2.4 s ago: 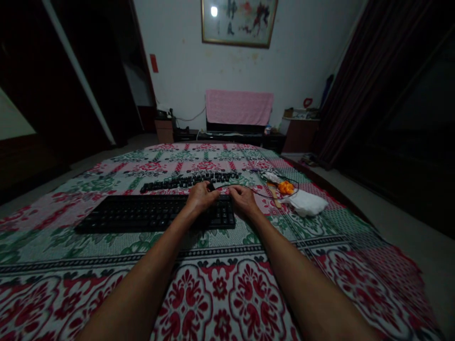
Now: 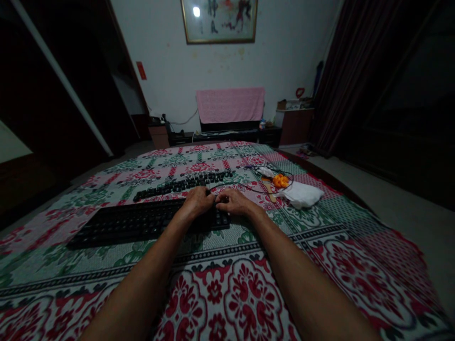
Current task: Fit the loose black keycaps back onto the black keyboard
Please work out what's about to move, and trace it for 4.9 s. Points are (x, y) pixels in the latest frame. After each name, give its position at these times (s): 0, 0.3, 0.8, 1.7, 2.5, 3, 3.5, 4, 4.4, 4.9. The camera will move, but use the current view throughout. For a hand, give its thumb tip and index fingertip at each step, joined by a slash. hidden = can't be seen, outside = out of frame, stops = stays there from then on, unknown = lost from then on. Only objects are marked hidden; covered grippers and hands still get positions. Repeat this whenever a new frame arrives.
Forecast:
small black keycap puller: (208, 192) (202, 193) (206, 193) (206, 193) (200, 190) (197, 187) (198, 184) (195, 185) (194, 186) (191, 186)
black keycap: hidden hidden hidden hidden hidden hidden (210, 197) (235, 229) stops
right hand: (219, 207)/(218, 207) (219, 207)/(218, 207) (219, 208)/(217, 208) (219, 207)/(216, 207) (219, 208)/(217, 209) (220, 206)/(215, 207) (216, 201)/(209, 199) (222, 193)/(219, 197) (231, 210)/(234, 214) (239, 239)/(236, 232)

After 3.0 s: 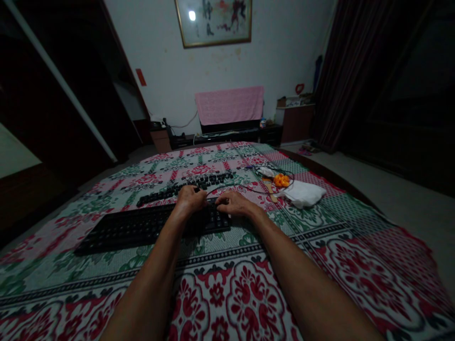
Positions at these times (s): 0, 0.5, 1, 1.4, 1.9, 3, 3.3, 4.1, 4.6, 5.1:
black keycap: hidden (211, 199) (236, 231) (236, 231) (236, 229) (233, 203) (237, 201) (237, 201) (229, 178) (228, 178)
left hand: (205, 194)/(205, 198) (208, 190)/(209, 193) (204, 189)/(205, 191) (203, 190)/(203, 193) (200, 191)/(199, 192) (198, 189)/(198, 192) (198, 189)/(197, 190) (199, 189)/(198, 191) stops
right hand: (220, 208)/(216, 209) (216, 204)/(210, 202) (222, 195)/(219, 199) (232, 212)/(235, 216) (241, 240)/(238, 233) (233, 203)/(233, 206) (239, 201)/(243, 206) (240, 204)/(237, 204) (231, 181)/(228, 180) (229, 181)/(226, 180)

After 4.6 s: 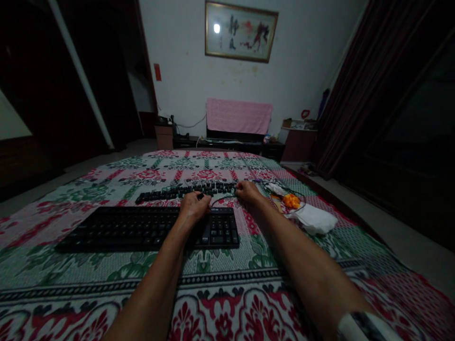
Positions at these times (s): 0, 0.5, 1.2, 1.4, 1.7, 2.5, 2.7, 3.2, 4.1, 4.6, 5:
black keycap: hidden hidden hidden hidden (226, 211) (238, 210) (237, 209) (237, 208) (240, 190) stops
right hand: (239, 193)/(236, 191) (237, 191)/(233, 189) (230, 209)/(227, 209) (231, 215)/(227, 216) (230, 219)/(228, 219) (244, 216)/(242, 213) (242, 216)/(242, 212) (241, 212)/(241, 214) (242, 192)/(241, 193) (242, 193)/(240, 192) (242, 190)/(239, 187)

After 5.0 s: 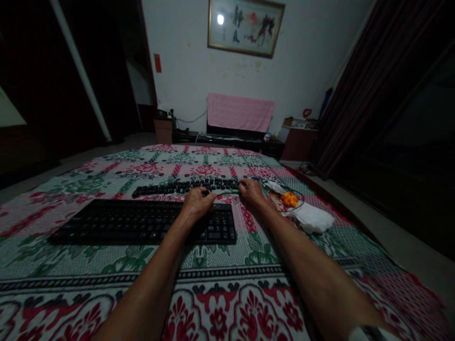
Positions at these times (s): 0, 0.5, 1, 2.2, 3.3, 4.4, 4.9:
small black keycap puller: (205, 193) (220, 199) (226, 201) hidden hidden (215, 193) (212, 192)
left hand: (214, 194)/(212, 198) (231, 202)/(226, 206) (234, 206)/(230, 206) (236, 207)/(232, 208) (236, 204)/(231, 208) (224, 193)/(222, 196) (223, 193)/(221, 194)
right hand: (241, 186)/(238, 184) (236, 202)/(230, 200) (236, 205)/(228, 202) (233, 208)/(228, 210) (229, 207)/(225, 210) (226, 210)/(223, 202) (227, 209)/(226, 201)

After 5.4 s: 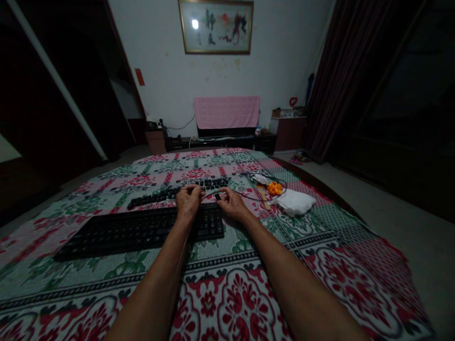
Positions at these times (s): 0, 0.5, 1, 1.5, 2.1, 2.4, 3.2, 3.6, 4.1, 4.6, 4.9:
small black keycap puller: (190, 191) (189, 191) (187, 191) (184, 191) (185, 192) (185, 191) (192, 192) (195, 201) (203, 202) (206, 203) (206, 204)
black keycap: (218, 197) (228, 200) (229, 200) (231, 185) (230, 184) (230, 183) hidden hidden hidden hidden hidden
left hand: (201, 187)/(200, 187) (199, 188)/(198, 188) (197, 186)/(196, 187) (194, 186)/(194, 188) (194, 187)/(194, 188) (195, 187)/(195, 189) (202, 190)/(201, 191) (207, 201)/(204, 206) (214, 207)/(213, 210) (216, 208)/(214, 213) (212, 208)/(211, 216)
right hand: (221, 203)/(219, 193) (228, 205)/(227, 203) (232, 204)/(229, 202) (232, 187)/(231, 187) (231, 187)/(231, 187) (231, 187)/(231, 187) (226, 191)/(223, 191) (222, 203)/(217, 203) stops

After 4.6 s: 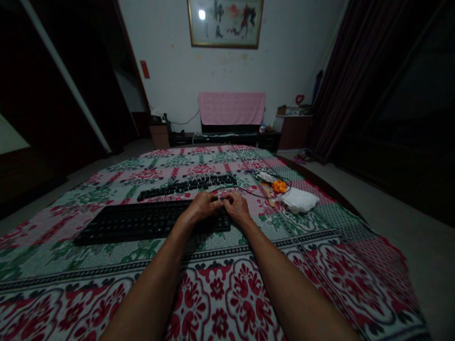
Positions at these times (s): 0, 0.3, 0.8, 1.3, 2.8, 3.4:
left hand: (223, 203)/(221, 208) (219, 203)/(218, 210) (220, 202)/(219, 209) (216, 203)/(216, 207) (218, 188)/(217, 193) (207, 190)/(207, 196)
right hand: (226, 200)/(222, 199) (225, 200)/(222, 199) (225, 200)/(221, 199) (224, 200)/(221, 199) (226, 199)/(221, 198) (215, 204)/(211, 201)

